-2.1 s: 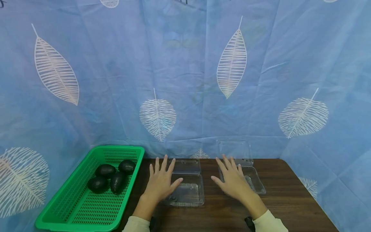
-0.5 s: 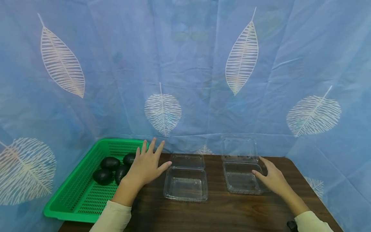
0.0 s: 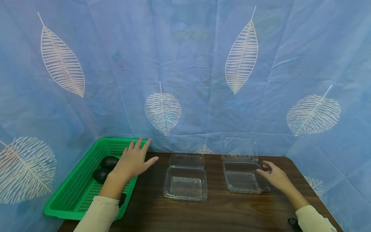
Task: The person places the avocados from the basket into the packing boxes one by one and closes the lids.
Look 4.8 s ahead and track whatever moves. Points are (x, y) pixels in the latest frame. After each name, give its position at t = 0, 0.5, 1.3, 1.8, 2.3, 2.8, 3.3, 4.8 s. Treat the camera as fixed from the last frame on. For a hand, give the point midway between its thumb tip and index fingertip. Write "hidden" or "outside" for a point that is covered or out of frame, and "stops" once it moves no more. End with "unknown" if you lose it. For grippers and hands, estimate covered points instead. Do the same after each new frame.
clear plastic clamshell box: (244, 173) (244, 173) (245, 173) (244, 172) (244, 172) (244, 172) (244, 173) (238, 182)
left hand: (157, 148) (140, 145) (119, 145) (111, 151) (107, 158) (108, 165) (110, 169) (108, 171)
right hand: (264, 165) (265, 170) (265, 172) (265, 173) (264, 173) (264, 173) (264, 173) (258, 180)

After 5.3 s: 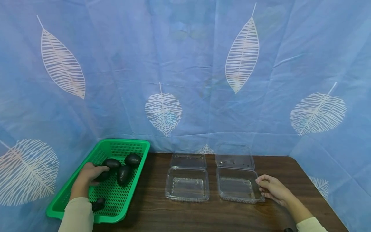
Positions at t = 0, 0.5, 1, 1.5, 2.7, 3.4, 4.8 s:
dark avocado: (100, 174) (102, 160) (111, 150) (125, 143) (173, 151) (206, 159) (241, 180)
left hand: (106, 167) (107, 155) (116, 144) (131, 138) (180, 146) (213, 156) (250, 177)

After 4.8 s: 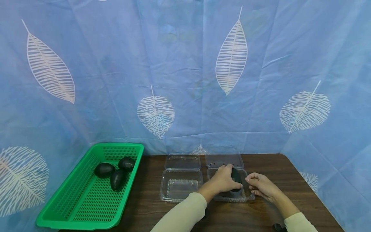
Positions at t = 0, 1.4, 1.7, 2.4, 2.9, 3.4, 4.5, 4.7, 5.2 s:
left hand: (243, 175) (246, 182) (246, 181) (240, 175) (229, 167) (217, 160) (169, 144) (159, 142) (138, 143)

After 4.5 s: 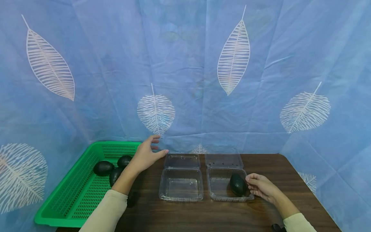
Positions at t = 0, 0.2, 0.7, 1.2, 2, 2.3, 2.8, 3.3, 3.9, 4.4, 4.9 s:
dark avocado: (115, 177) (115, 177) (115, 177) (115, 177) (115, 177) (115, 177) (116, 179) (116, 179) (118, 174) (121, 168) (127, 159)
left hand: (169, 143) (159, 141) (138, 142) (124, 148) (122, 161) (124, 165) (123, 171) (123, 171) (125, 165) (126, 159) (131, 152)

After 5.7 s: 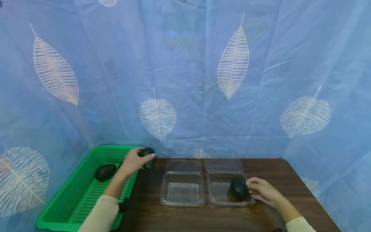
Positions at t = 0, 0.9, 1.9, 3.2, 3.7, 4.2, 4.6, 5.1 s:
dark avocado: (148, 159) (173, 163) (205, 172) (223, 185) (224, 188) (225, 189) (225, 189) (222, 188)
left hand: (154, 152) (180, 156) (212, 166) (231, 178) (232, 179) (232, 181) (233, 179) (230, 172)

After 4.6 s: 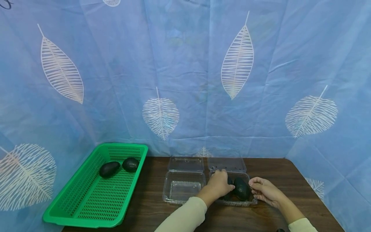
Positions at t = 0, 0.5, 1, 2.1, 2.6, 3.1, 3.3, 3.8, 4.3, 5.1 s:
left hand: (235, 178) (232, 171) (221, 155) (214, 152) (215, 152) (215, 153) (216, 154) (218, 160) (221, 170) (218, 185)
right hand: (253, 184) (252, 184) (253, 184) (253, 184) (252, 184) (253, 184) (252, 184) (252, 184) (255, 187) (260, 188)

